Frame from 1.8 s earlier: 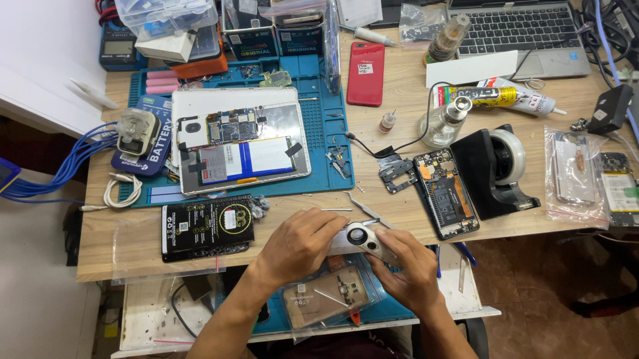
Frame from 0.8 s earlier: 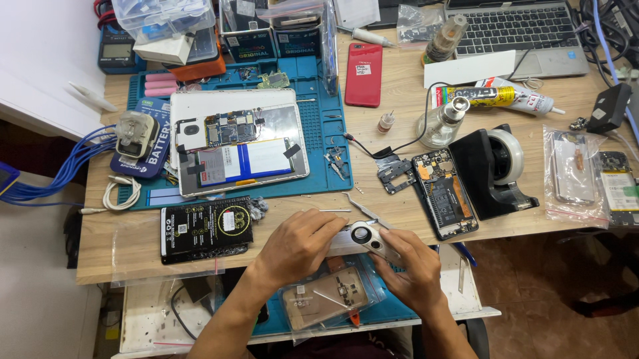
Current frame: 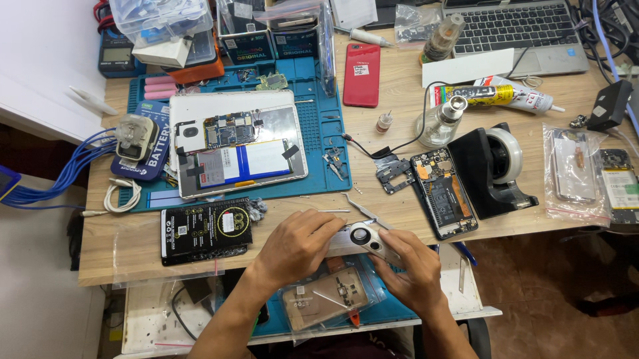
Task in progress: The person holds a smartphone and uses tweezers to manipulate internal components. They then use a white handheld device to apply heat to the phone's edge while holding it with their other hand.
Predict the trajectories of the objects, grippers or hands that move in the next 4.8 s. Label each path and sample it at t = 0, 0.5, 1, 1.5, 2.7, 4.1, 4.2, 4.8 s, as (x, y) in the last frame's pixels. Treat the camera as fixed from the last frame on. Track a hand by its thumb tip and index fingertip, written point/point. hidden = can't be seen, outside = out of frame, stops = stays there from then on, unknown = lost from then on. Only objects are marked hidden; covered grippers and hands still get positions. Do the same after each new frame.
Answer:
white handheld magnifier device: (373, 244) (370, 245) (367, 244) (365, 244) (363, 244) (359, 246) (358, 247) (382, 240)
left hand: (331, 234)/(342, 222) (332, 236)/(341, 221) (330, 234)/(341, 222) (329, 234)/(341, 222) (331, 235)/(340, 222) (331, 236)/(337, 223) (330, 238)/(335, 225) (327, 236)/(332, 233)
right hand: (371, 254)/(382, 233) (368, 254)/(377, 233) (365, 253)/(374, 232) (364, 255)/(372, 233) (363, 256)/(371, 234) (357, 258)/(366, 235) (356, 257)/(364, 235) (376, 250)/(392, 228)

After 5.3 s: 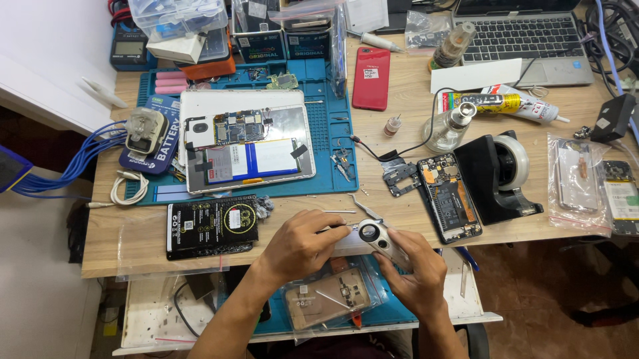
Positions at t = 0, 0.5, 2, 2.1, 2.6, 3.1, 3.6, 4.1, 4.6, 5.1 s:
white handheld magnifier device: (382, 243) (381, 243) (378, 243) (377, 243) (373, 244) (397, 237) (383, 246) (368, 247) stops
right hand: (377, 253)/(390, 232) (376, 253)/(388, 232) (374, 254)/(386, 233) (373, 253)/(385, 232) (368, 255)/(379, 232) (388, 249)/(408, 224) (366, 247)/(382, 227) (364, 255)/(374, 236) stops

